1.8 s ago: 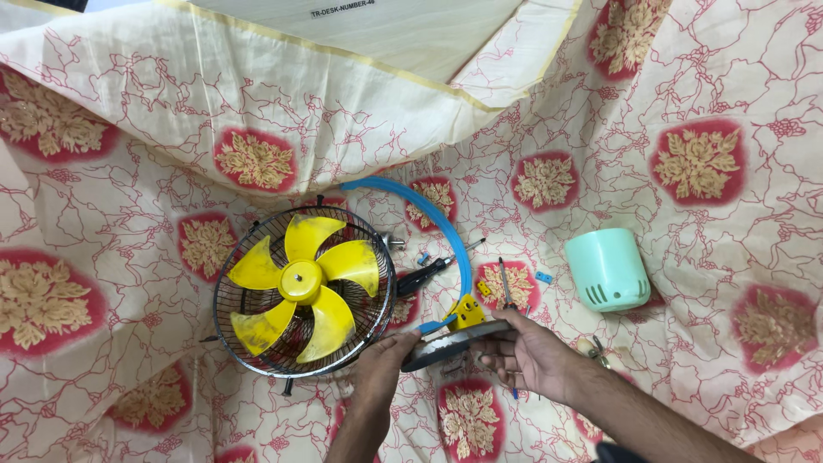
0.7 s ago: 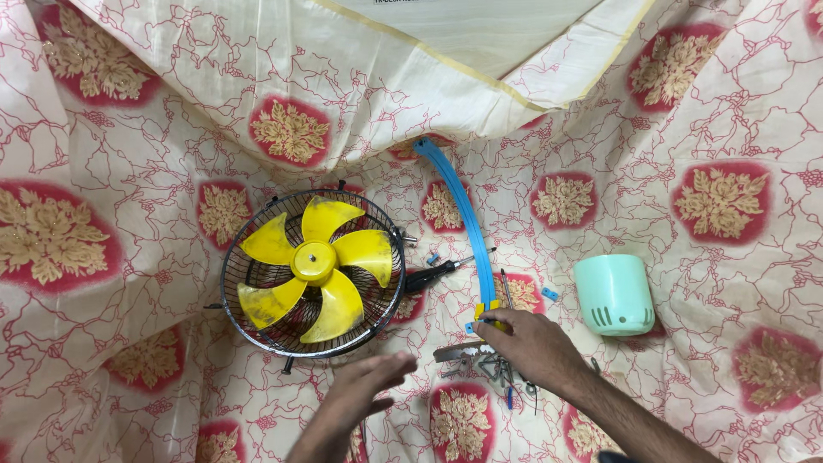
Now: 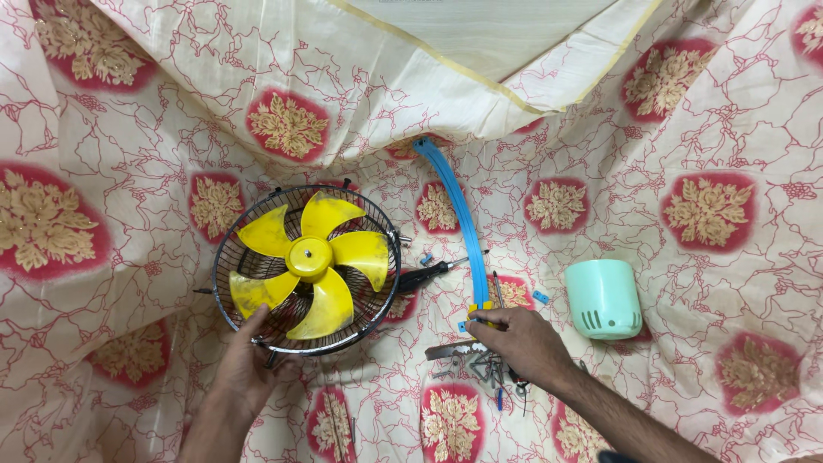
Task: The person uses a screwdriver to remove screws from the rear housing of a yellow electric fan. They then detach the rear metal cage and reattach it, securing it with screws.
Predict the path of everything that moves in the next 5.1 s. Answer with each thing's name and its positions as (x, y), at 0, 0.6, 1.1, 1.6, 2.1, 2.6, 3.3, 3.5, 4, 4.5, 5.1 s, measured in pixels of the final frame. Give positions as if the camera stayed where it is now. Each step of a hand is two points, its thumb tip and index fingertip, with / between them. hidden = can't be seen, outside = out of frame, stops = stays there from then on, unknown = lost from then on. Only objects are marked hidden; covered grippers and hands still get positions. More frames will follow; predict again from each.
fan head with yellow blades and rear wire cage: (309, 260) (316, 250) (350, 253) (368, 253) (392, 247) (402, 233) (444, 230) (447, 231) (454, 233) (432, 248) (435, 247)
fan stand with curved blue arm and round grey base: (484, 311) (484, 313) (479, 318) (474, 322) (477, 318) (475, 317) (487, 326) (488, 327) (491, 329) stops
left hand: (264, 306)/(280, 315) (304, 325)/(311, 326) (314, 347)/(319, 346) (352, 360)/(359, 352) (378, 350)/(384, 344) (399, 326)/(400, 324) (440, 309)/(441, 307) (448, 309)/(448, 308) (458, 326)/(446, 316) (449, 331)/(449, 343) (459, 342)/(458, 351)
right hand: (472, 329)/(477, 324) (471, 328)/(474, 321) (469, 340)/(472, 333) (466, 344)/(456, 336) (465, 346)/(474, 352) (466, 341)/(461, 337) (488, 344)/(471, 337) (490, 344)/(473, 336) (496, 340)/(488, 336) (488, 333)/(487, 334) (485, 332)/(484, 336)

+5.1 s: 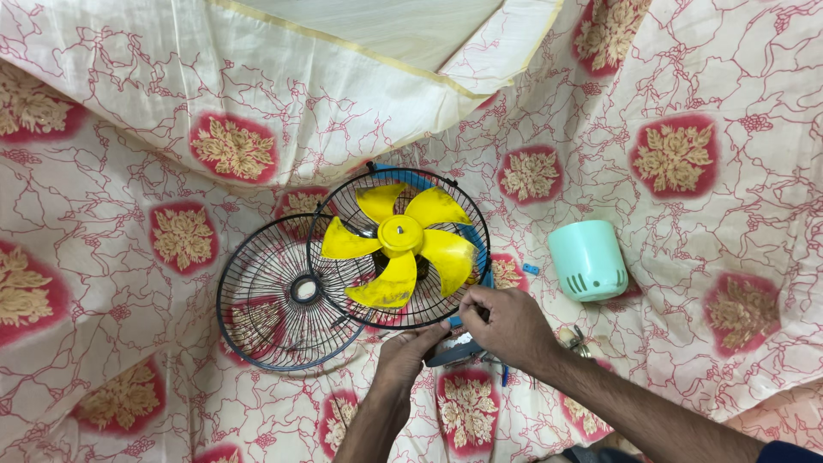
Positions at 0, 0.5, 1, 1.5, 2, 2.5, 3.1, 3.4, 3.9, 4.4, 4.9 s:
fan head with yellow blades and rear wire cage: (400, 238) (403, 237) (391, 235) (389, 237) (392, 232) (387, 232) (381, 247) stops
fan stand with curved blue arm and round grey base: (477, 311) (491, 311) (481, 307) (477, 305) (483, 303) (482, 294) (477, 295) (473, 295) (476, 300) (468, 320) (463, 329)
small blue plastic clip: (530, 269) (530, 269) (530, 269) (530, 269) (507, 267) (484, 266) (474, 274) (468, 278) (458, 285) (449, 295) (430, 316)
left hand: (445, 325)/(447, 335) (446, 324)/(444, 337) (437, 318)/(440, 329) (436, 318)/(437, 327) (437, 318)/(437, 329) (427, 311)/(434, 322) (431, 321)/(441, 328) (429, 320)/(441, 323) (431, 321)/(439, 330) (435, 327)/(435, 334) (424, 331)/(431, 333)
right hand: (467, 312)/(467, 315) (540, 334)/(538, 300) (525, 379)/(527, 335) (521, 376)/(520, 323) (524, 274)/(517, 255) (490, 276)/(485, 266) (475, 301)/(476, 287) (474, 297)/(476, 283) (459, 295)/(461, 279) (451, 306)/(452, 288) (435, 324)/(436, 310)

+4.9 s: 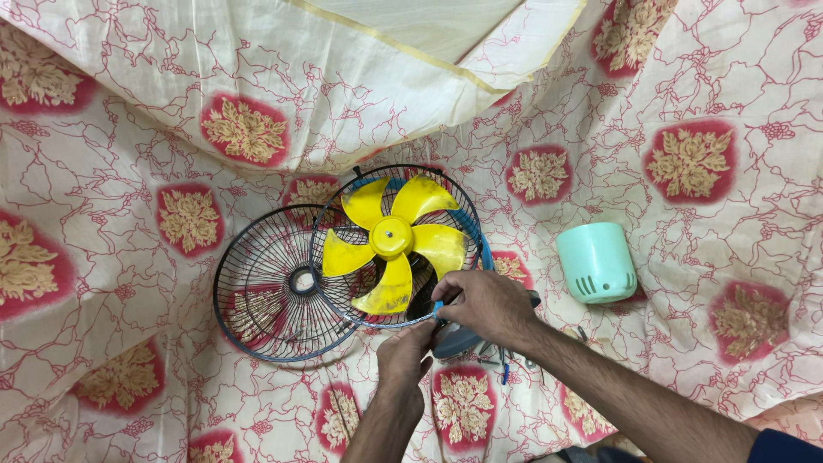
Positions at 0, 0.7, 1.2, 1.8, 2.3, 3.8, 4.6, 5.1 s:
fan stand with curved blue arm and round grey base: (468, 322) (469, 327) (467, 329) (469, 332) (492, 292) stops
small blue plastic clip: (438, 306) hidden hidden (434, 323) hidden hidden hidden hidden
right hand: (443, 315)/(443, 301) (435, 322)/(437, 308) (435, 318)/(437, 312) (437, 317)/(448, 311) (531, 262)/(531, 265) (526, 323)/(519, 327) (512, 320)/(511, 322) (520, 322)/(516, 321)

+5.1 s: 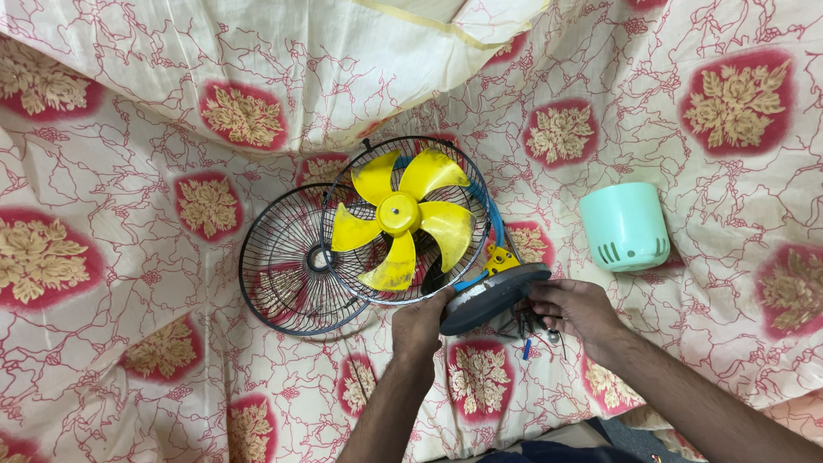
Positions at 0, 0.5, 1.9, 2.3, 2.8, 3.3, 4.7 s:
fan stand with curved blue arm and round grey base: (500, 261) (501, 260) (498, 260) (490, 287) (474, 296) (473, 295) (484, 299)
left hand: (450, 292)/(452, 311) (449, 290)/(452, 307) (434, 295)/(442, 303) (440, 295)/(445, 302) (436, 290)/(440, 290) (429, 289)/(436, 294) (448, 295)/(442, 303)
right hand: (538, 293)/(535, 291) (555, 283)/(553, 286) (532, 326)/(538, 318) (463, 265)/(461, 248) (438, 291)/(440, 284) (450, 286)/(452, 279) (465, 270)/(484, 281)

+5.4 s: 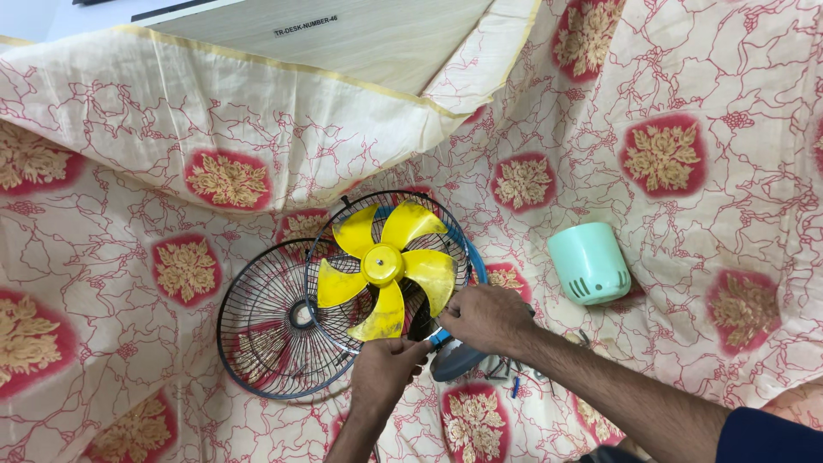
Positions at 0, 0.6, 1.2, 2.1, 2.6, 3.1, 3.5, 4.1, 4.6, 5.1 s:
fan stand with curved blue arm and round grey base: (465, 347) (464, 347) (466, 348) (463, 350) (462, 348) (460, 348) (457, 350) (455, 351) (460, 347) (482, 301)
right hand: (441, 321)/(459, 328) (441, 319)/(460, 328) (444, 321)/(460, 329) (441, 321)/(459, 331) (439, 319)/(459, 331) (438, 319)/(458, 330) (438, 321)/(452, 327) (434, 321)/(450, 328) (432, 310)/(440, 320) (532, 324)/(534, 319)

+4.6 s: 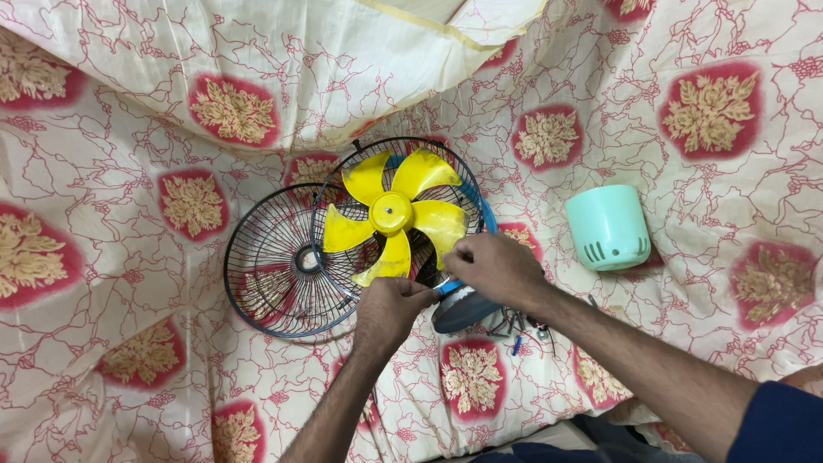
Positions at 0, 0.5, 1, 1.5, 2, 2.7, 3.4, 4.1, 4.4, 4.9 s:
fan stand with curved blue arm and round grey base: (472, 297) (500, 253) (500, 257) (493, 260) (486, 271) (469, 290) (471, 298) stops
screwdriver with red and black handle: hidden hidden hidden (614, 207) (423, 193) (343, 317) (341, 323) (347, 329) (341, 332) (340, 317)
left hand: (438, 297)/(429, 297) (438, 298)/(428, 292) (435, 302)/(427, 296) (428, 298)/(423, 302) (432, 302)/(427, 293) (371, 308)/(362, 296) (361, 316)/(359, 307) (368, 330)/(358, 309) (359, 319)/(360, 310) (356, 315)/(345, 301)
right hand: (447, 259)/(454, 270) (547, 284)/(549, 280) (530, 289)/(531, 285) (632, 193)/(631, 180) (419, 209)/(407, 184) (425, 246)/(424, 232) (446, 291)/(444, 283) (435, 302)/(449, 290) stops

